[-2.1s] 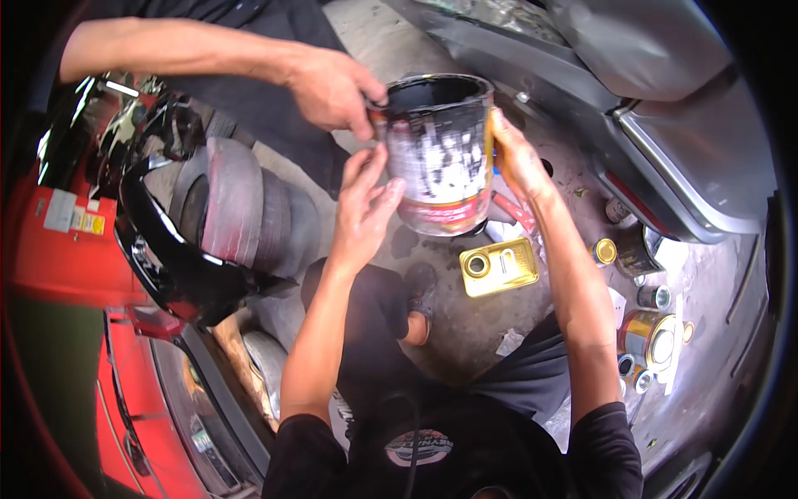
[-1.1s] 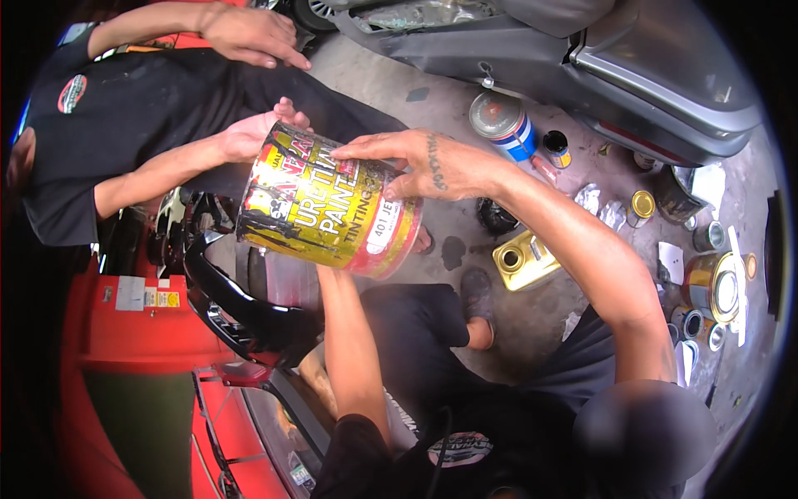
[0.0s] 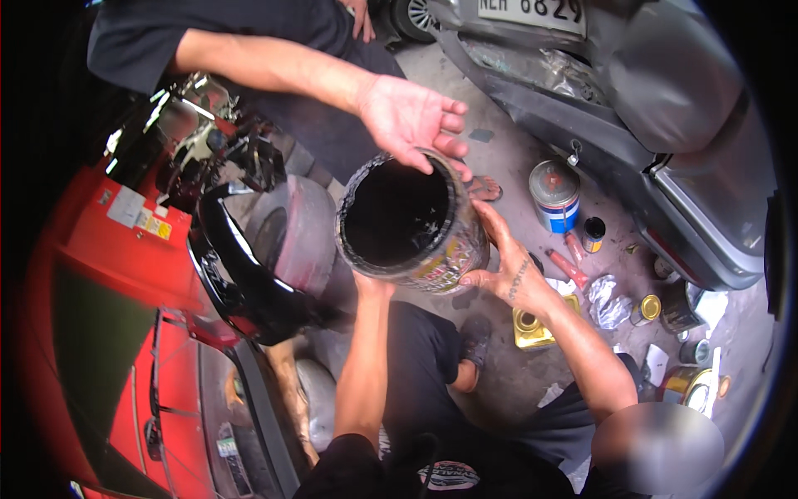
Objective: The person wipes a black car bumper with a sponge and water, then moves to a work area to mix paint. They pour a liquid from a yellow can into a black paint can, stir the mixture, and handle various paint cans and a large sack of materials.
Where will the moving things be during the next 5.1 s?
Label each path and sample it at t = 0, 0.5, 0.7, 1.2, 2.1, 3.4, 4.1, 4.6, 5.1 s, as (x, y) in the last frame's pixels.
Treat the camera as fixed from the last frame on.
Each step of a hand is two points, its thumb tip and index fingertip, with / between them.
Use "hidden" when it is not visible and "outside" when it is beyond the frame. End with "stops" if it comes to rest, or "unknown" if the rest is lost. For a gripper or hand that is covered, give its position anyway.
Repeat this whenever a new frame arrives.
yellow urethane paint can with black drips: (411, 222) (435, 240) (449, 240) (447, 227) (472, 235) (489, 232) (483, 236) (482, 220) (503, 246)
left hand: (363, 236)/(372, 205) (395, 255)/(374, 229) (386, 237)/(396, 215) (381, 216)/(393, 219) (418, 243)/(420, 227) (449, 179)/(465, 180) (448, 183)/(461, 188) (444, 227)/(428, 190) (461, 270)/(448, 228)
right hand: (462, 283)/(475, 198) (476, 291)/(490, 220) (479, 285)/(491, 232) (472, 280)/(486, 234) (495, 289)/(533, 241) (517, 256)/(531, 218) (516, 254)/(529, 216) (506, 266)/(528, 227) (529, 295)/(547, 252)

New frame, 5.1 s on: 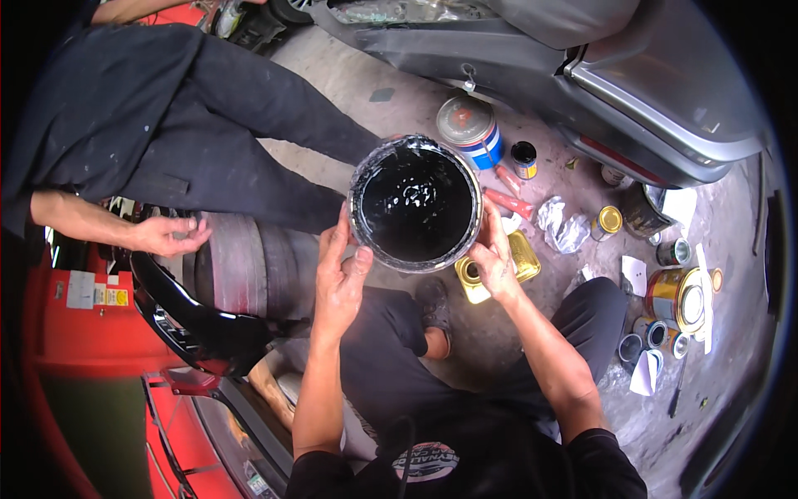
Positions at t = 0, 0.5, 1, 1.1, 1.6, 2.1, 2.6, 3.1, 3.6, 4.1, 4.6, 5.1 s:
yellow urethane paint can with black drips: (415, 205) (416, 217) (405, 213) (401, 213) (360, 217) (391, 209) (392, 240) (443, 427) outside (648, 471) (646, 429) (656, 414)
left hand: (370, 247)/(345, 205) (372, 254)/(352, 212) (363, 232)/(348, 207) (356, 224)/(341, 202) (297, 219)/(291, 204) (344, 210)/(327, 193) (329, 219)/(315, 189) (343, 416)/(351, 336) outside/(618, 451) (671, 456)/(683, 414) (611, 371)/(614, 345) (632, 192)/(605, 181)
right hand: (463, 248)/(471, 194) (464, 258)/(467, 209) (455, 264)/(453, 216) (450, 262)/(447, 217) (499, 143)/(481, 109) (554, 85)/(538, 58) (479, 243)/(487, 229) outside/(511, 472) unknown

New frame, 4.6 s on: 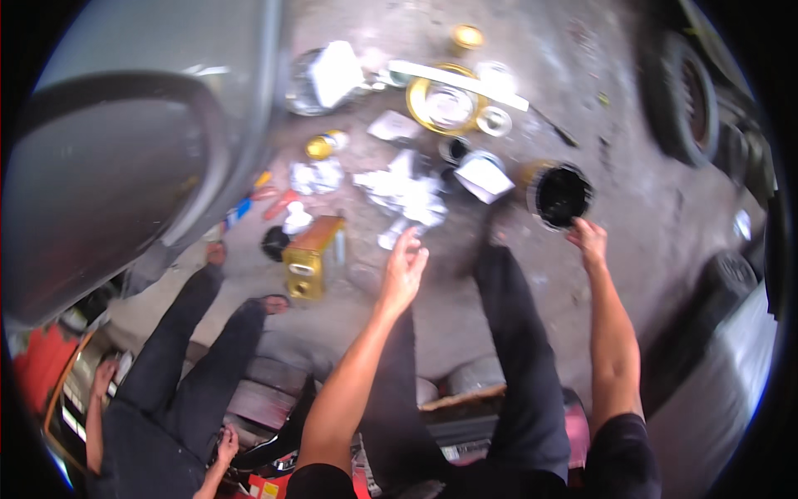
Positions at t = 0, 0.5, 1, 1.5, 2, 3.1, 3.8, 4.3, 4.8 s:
gray paint can with red band: (314, 85) (314, 85) (328, 91) (329, 89) (339, 106) (203, 364) (209, 285) stops
gray metal paint can lid: (327, 77) (327, 77) (330, 82) (332, 84) (342, 102) (244, 366) (222, 275) (218, 277) (216, 283)
white sheet of paper: (334, 72) (334, 72) (351, 71) (401, 161) stops
left hand: (426, 250)/(413, 227) (307, 116)/(294, 124) (319, 108)/(304, 102) (318, 111)/(300, 99) (329, 113)/(309, 104) (270, 377)/(243, 371) (217, 287)/(219, 281) (217, 280)/(226, 270) (219, 282)/(228, 274)
right hand: (577, 221)/(573, 226) (523, 172)/(526, 151) (361, 68)/(362, 45) (356, 90)/(357, 66) (369, 95)/(363, 66) (277, 350)/(235, 339) (232, 257)/(216, 248) (213, 263)/(211, 258) (216, 273)/(214, 271)

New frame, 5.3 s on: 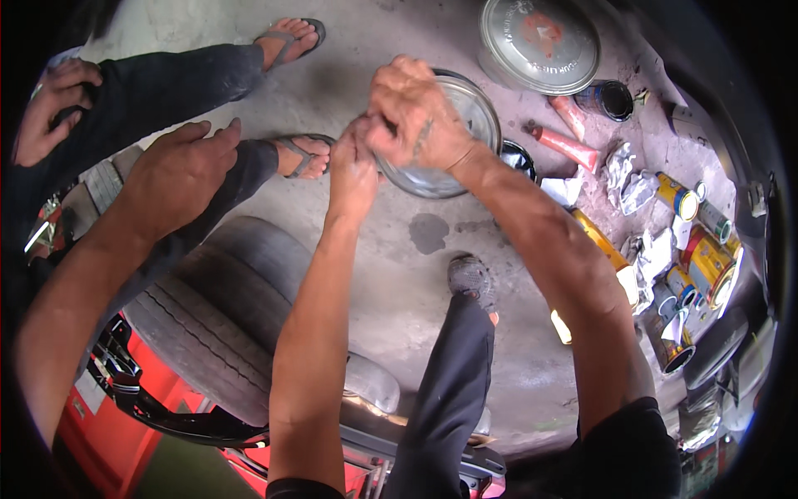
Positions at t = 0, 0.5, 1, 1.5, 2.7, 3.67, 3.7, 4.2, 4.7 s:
paint can lid, pinkish top and black underside: (514, 162) (514, 162) (514, 162) (514, 162) (514, 162) (514, 162) (514, 162) (514, 162) (494, 171)
gray paint can with red band: (436, 137) (420, 140) (413, 149) (478, 149) (478, 149) (478, 149) (478, 149) (478, 149) hidden
gray metal paint can lid: (439, 133) (475, 176) (523, 263) (560, 46) (554, 55) stops
small open can of black paint: (606, 100) (606, 100) (606, 100) hidden (659, 239) (667, 343) (665, 344) hidden hidden
left hand: (364, 120)/(377, 114) (360, 114)/(363, 117) (408, 168)/(365, 151) (516, 336)/(493, 300) (503, 352)/(495, 342) (505, 435)/(511, 419) (504, 435)/(509, 419) (507, 433)/(509, 419) (462, 152)/(444, 132)
right hand: (378, 134)/(376, 122) (444, 136)/(454, 91) (549, 241)/(553, 231) (604, 86)/(604, 75) (644, 283)/(690, 242) (663, 348)/(674, 351) (662, 346)/(673, 349) (663, 371)/(674, 364) (558, 410)/(558, 395)

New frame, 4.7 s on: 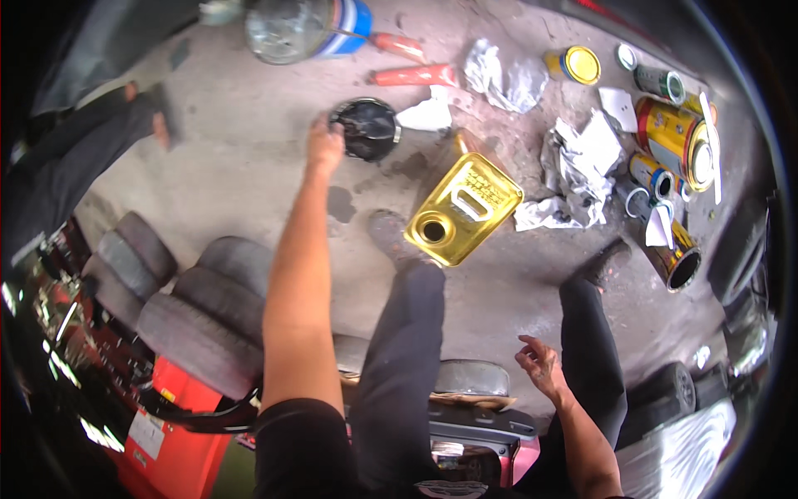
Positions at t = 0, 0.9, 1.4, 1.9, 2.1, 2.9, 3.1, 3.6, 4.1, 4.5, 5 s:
yellow urethane paint can with black drips: (675, 256) (675, 256) (675, 256) (675, 256) (675, 256) (675, 256) (675, 256) (675, 256) (674, 261) (685, 300) (676, 431)
paint can lid, pinkish top and black underside: (365, 128) (653, 313) (713, 282) (688, 268) (686, 264) (673, 260) (679, 269) (678, 271) (668, 262) (673, 315) (674, 430)
left hand: (336, 125)/(321, 114) (559, 352)/(571, 332) (694, 301)/(699, 300) (662, 288)/(668, 287) (684, 247)/(692, 236) (665, 242)/(668, 233) (673, 252)/(674, 242) (668, 255)/(672, 236) (669, 244)/(675, 221) (680, 309)/(690, 289) (691, 425)/(708, 393)
right hand: (521, 355)/(522, 338) (537, 368)/(538, 350) (577, 352)/(574, 333) (595, 346)/(593, 326) (595, 337)/(594, 319) (609, 334)/(609, 317) (613, 333)/(613, 316) (623, 327)/(624, 311) (660, 280)/(653, 269) (658, 321)/(654, 305) (656, 431)/(648, 419)

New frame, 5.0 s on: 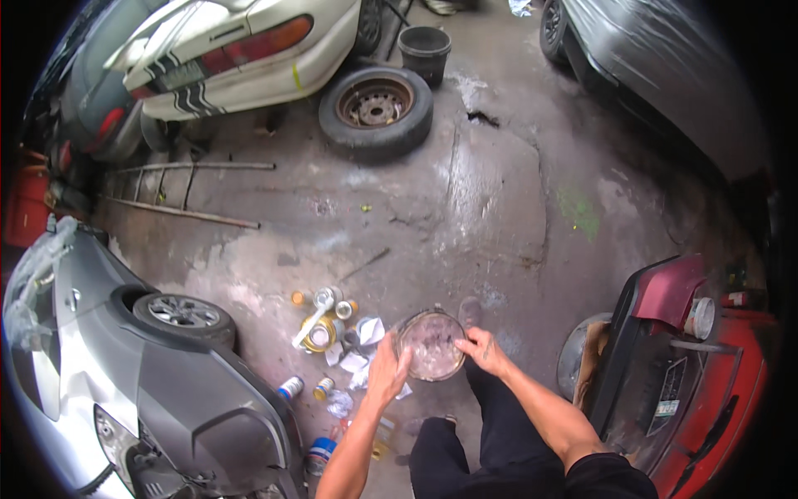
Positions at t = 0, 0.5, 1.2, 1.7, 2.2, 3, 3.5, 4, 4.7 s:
yellow urethane paint can with black drips: (431, 343) (489, 294) (487, 20) outside outside outside outside outside outside
paint can lid, pinkish top and black underside: (431, 346) (460, 313) (471, 64) outside outside outside outside outside outside
left hand: (408, 349)/(389, 331) (440, 316)/(406, 297) (448, 56)/(427, 57) outside outside outside outside outside outside
right hand: (456, 342)/(460, 339) (488, 304)/(484, 294) (501, 56)/(496, 67) outside outside outside outside outside outside

